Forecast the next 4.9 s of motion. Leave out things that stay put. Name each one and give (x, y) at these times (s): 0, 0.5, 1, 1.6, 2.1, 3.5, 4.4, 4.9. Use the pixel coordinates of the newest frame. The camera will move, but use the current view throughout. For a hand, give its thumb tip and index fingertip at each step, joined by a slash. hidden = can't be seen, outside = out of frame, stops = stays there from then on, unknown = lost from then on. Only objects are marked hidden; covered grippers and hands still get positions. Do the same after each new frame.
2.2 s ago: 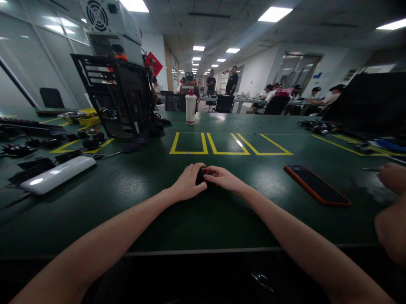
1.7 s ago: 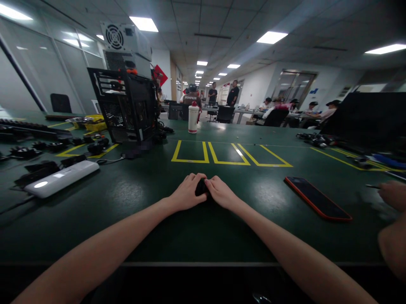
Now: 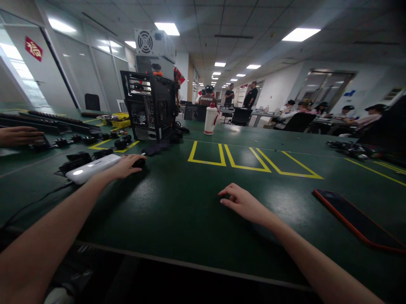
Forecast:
small black device with strap: (139, 163) (111, 190) stops
small black device with strap: hidden hidden (104, 134) (224, 184) (220, 188) (224, 193) (220, 189) (219, 188)
left hand: (142, 168)/(145, 159) (118, 145)/(115, 137) (111, 135)/(106, 131) (233, 191)/(230, 177) (228, 203)/(228, 180) (127, 185)/(121, 164) (229, 204)/(227, 180) (224, 202)/(228, 177)
right hand: (223, 202)/(219, 197) (222, 201)/(218, 197) (222, 201)/(218, 196) (227, 193)/(226, 180) (225, 194)/(226, 185) (233, 199)/(231, 189) (227, 197)/(225, 188) unknown

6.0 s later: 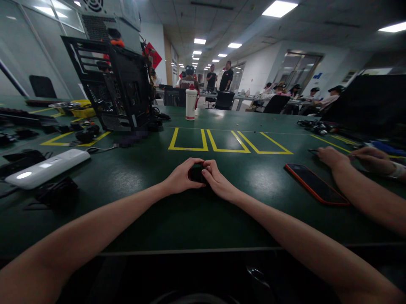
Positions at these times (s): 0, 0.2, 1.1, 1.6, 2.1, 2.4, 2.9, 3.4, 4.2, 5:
right hand: (203, 170)/(201, 167) (203, 171)/(201, 165) (203, 175)/(201, 169) (203, 181)/(199, 167) (203, 178)/(204, 168) (202, 173)/(203, 167) (203, 178)/(203, 166) (203, 177)/(203, 168) (203, 173)/(203, 167) (202, 176)/(203, 167)

